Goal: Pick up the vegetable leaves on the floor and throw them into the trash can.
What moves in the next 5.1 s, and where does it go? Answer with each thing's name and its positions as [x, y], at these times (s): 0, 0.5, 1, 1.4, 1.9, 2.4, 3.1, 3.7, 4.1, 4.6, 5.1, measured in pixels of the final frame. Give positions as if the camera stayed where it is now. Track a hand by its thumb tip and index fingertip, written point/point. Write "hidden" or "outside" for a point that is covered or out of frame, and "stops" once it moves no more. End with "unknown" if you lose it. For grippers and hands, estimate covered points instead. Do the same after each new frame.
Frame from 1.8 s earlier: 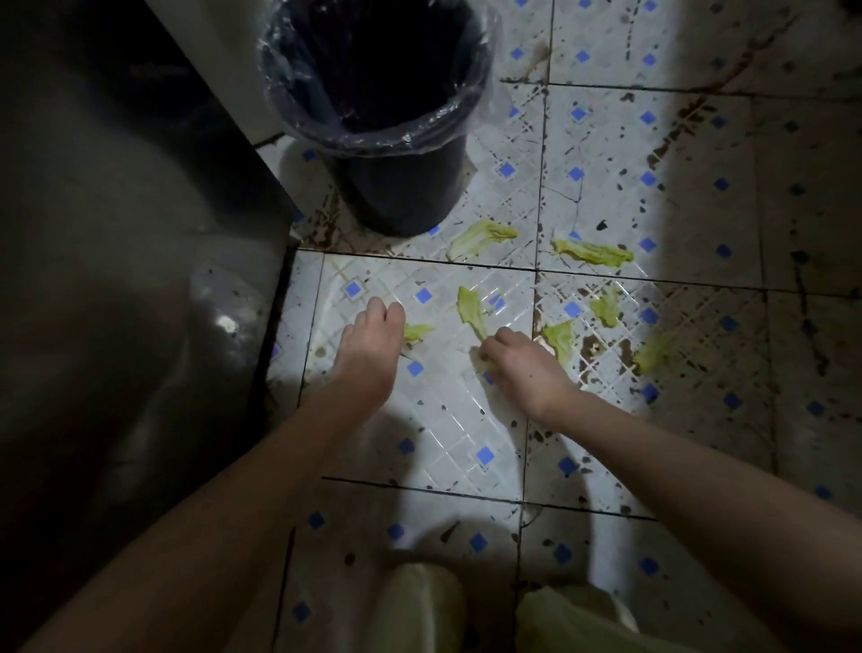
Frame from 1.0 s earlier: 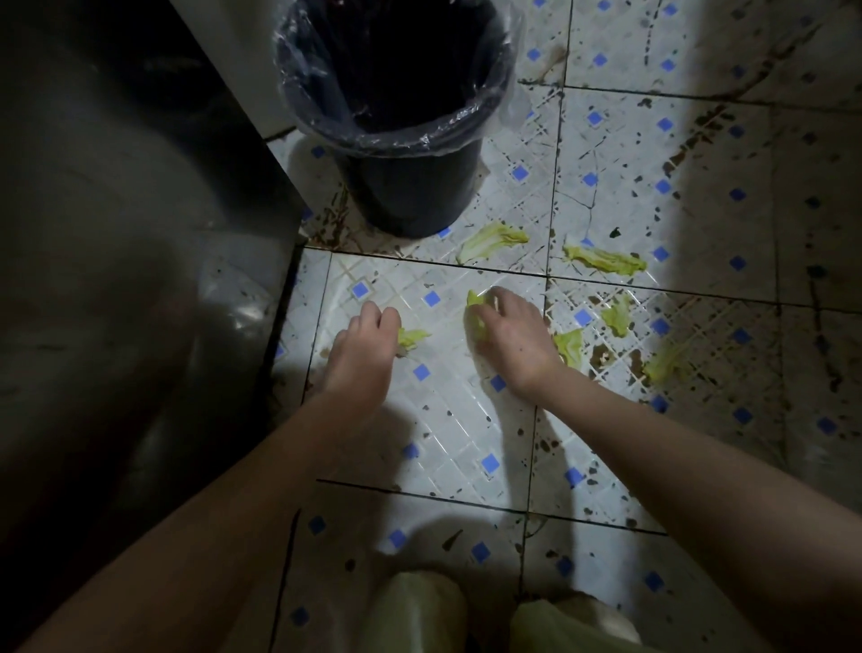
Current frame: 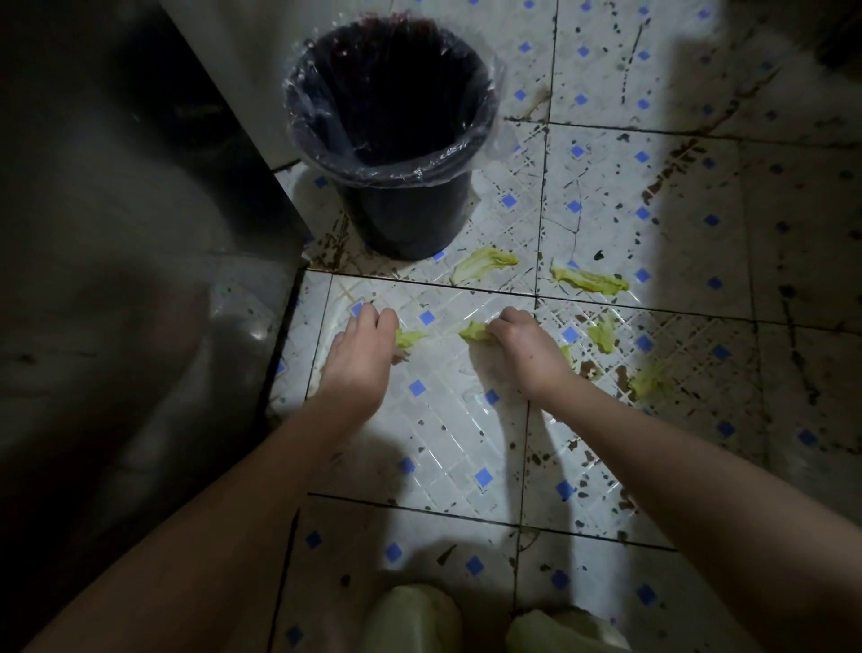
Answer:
small green leaf piece: [408, 339] [412, 241] [380, 103] [366, 157] stops
pointed green leaf piece: [475, 331] [499, 237] [433, 52] hidden hidden hidden hidden hidden hidden hidden hidden
left hand: [369, 352]/[389, 326] [365, 266]/[385, 209] [319, 105]/[331, 37] [321, 109]/[327, 44] [375, 145]/[376, 106] [450, 296]/[458, 276] [479, 399]/[469, 358] [466, 383]/[473, 375] [517, 376]/[525, 370] [506, 381]/[518, 375] [534, 372]/[551, 371]
right hand: [513, 356]/[494, 341] [544, 252]/[513, 230] [471, 62]/[453, 46] [455, 99]/[426, 62] [513, 163]/[484, 133] [619, 303]/[601, 275] [594, 393]/[577, 369] [590, 397]/[574, 381] [613, 399]/[593, 372] [638, 411]/[624, 387] [646, 409]/[632, 388]

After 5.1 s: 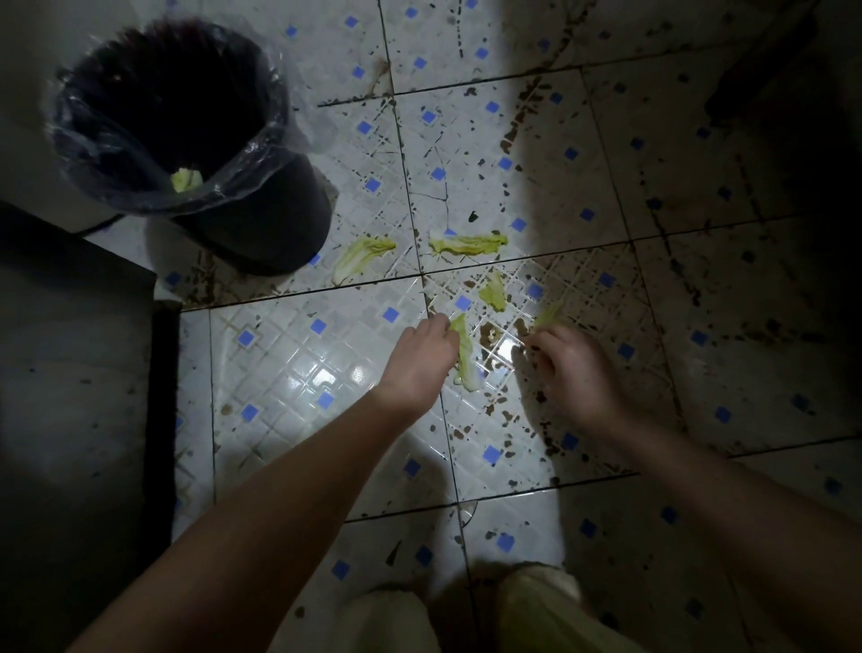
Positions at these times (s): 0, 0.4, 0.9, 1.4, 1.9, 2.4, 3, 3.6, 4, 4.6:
green leaf with long white stalk: [463, 350] [468, 367] [470, 373] [459, 360] [412, 350] [410, 346] [400, 329] [373, 300] [271, 177] [202, 170]
ragged green leaf scrap: [545, 318] [545, 318] [536, 332] [517, 337] hidden hidden hidden hidden hidden hidden
left hand: [432, 351]/[449, 345] [445, 347]/[459, 348] [454, 346]/[484, 325] [430, 345]/[447, 341] [383, 340]/[396, 334] [383, 335]/[393, 332] [370, 320]/[379, 319] [332, 299]/[340, 291] [198, 148]/[202, 151] [98, 103]/[104, 79]
right hand: [542, 356]/[527, 340] [566, 362]/[551, 353] [549, 349]/[528, 311] [533, 341]/[516, 333] [495, 341]/[486, 335] [508, 349]/[483, 334] [511, 320]/[486, 283] [504, 278]/[484, 269] [393, 81]/[371, 81] [189, 86]/[181, 72]

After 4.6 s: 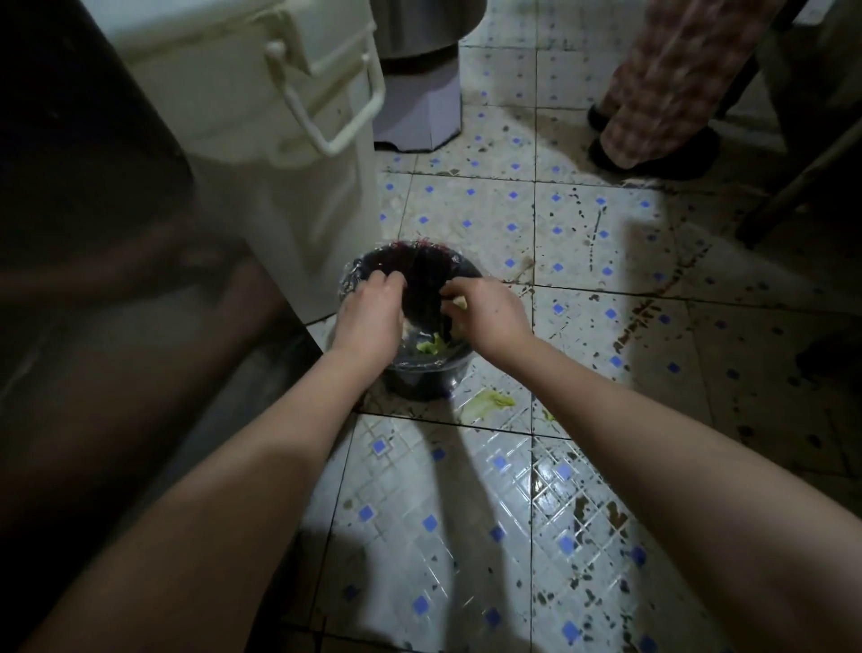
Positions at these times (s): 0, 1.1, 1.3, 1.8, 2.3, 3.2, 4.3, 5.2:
pale curved cabbage leaf: [486, 403] [486, 403] [486, 403] [486, 403] [508, 406] [483, 428] [481, 437] [476, 448]
long narrow green leaf: [548, 413] [548, 413] [548, 413] [548, 413] [550, 422] [522, 437] [556, 450] [544, 456]
left hand: [392, 301]/[398, 286] [511, 385]/[517, 373] [495, 406]/[502, 395] [481, 405]/[497, 385] [478, 410]/[494, 400] [454, 434]/[477, 410] [469, 445]/[477, 422] [466, 453]/[473, 429]
right hand: [446, 302]/[440, 289] [596, 392]/[585, 372] [595, 423]/[582, 403] [574, 431]/[560, 417] [575, 448]/[560, 427] [538, 454]/[527, 432] [579, 465]/[560, 446] [561, 461]/[546, 449]

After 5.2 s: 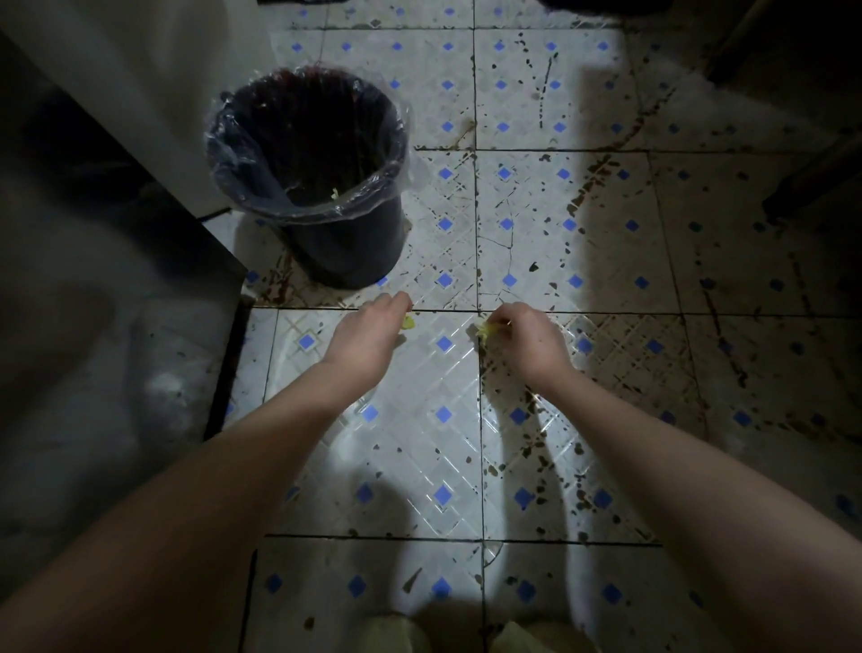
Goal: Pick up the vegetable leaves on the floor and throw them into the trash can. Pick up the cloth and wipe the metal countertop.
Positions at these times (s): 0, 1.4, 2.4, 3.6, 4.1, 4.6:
pale curved cabbage leaf: [407, 320] [411, 312] hidden [224, 13] hidden hidden
long narrow green leaf: [490, 329] [482, 297] [329, 104] [295, 41] hidden hidden
left hand: [397, 329]/[404, 303] [403, 326]/[408, 299] [230, 120]/[251, 59] [174, 96]/[206, 68] unknown
right hand: [507, 330]/[491, 320] [511, 312]/[487, 297] [364, 113]/[354, 116] [472, 136]/[438, 107] unknown

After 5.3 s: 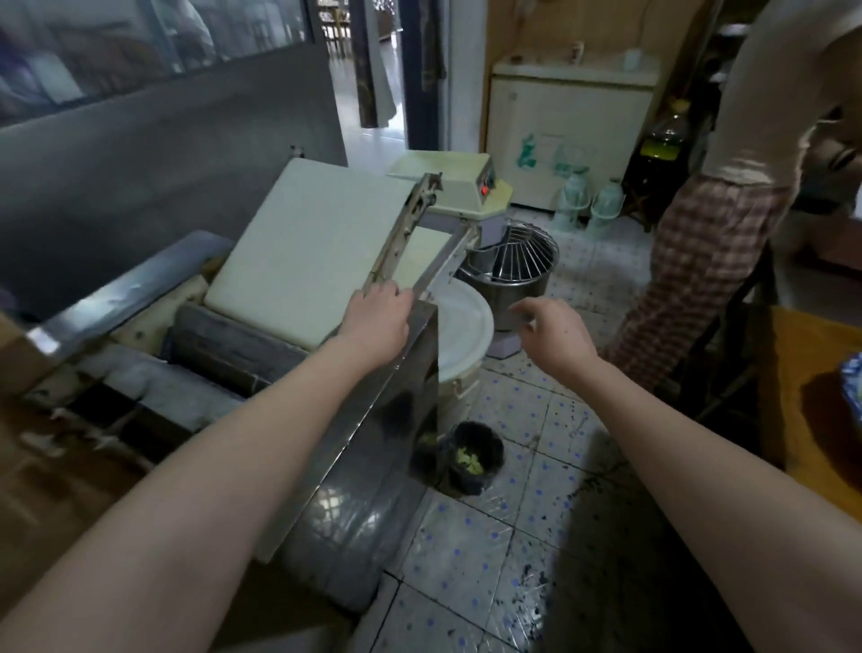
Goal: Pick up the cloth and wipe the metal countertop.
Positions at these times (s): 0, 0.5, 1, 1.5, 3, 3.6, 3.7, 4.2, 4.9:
left hand: [399, 315]/[402, 299] [185, 338]/[188, 324] outside outside unknown
right hand: [527, 322]/[509, 308] [336, 286]/[318, 274] [138, 304]/[109, 301] outside unknown

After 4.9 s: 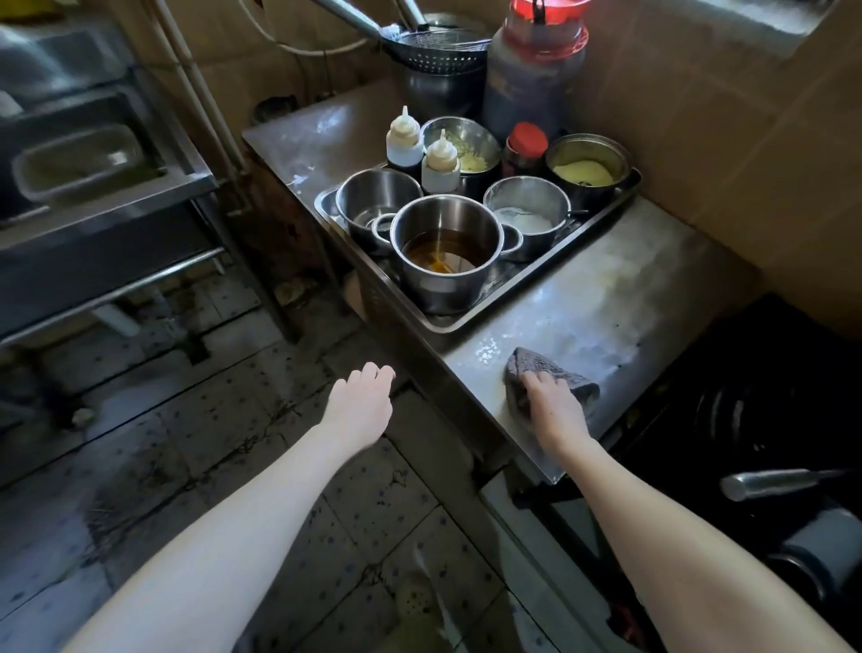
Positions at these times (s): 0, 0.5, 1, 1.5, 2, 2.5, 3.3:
gray cloth: [544, 376] [532, 395] [521, 402] [400, 379] [245, 305] [148, 206] [74, 179]
left hand: [384, 389]/[388, 370] [382, 402]/[385, 379] [371, 424]/[376, 402] [259, 426]/[264, 402] [95, 397]/[106, 375] outside outside
right hand: [525, 408]/[524, 387] [518, 430]/[523, 392] [524, 440]/[512, 422] [411, 399]/[397, 382] [255, 311]/[239, 295] [154, 200]/[136, 186] [69, 170]/[58, 161]

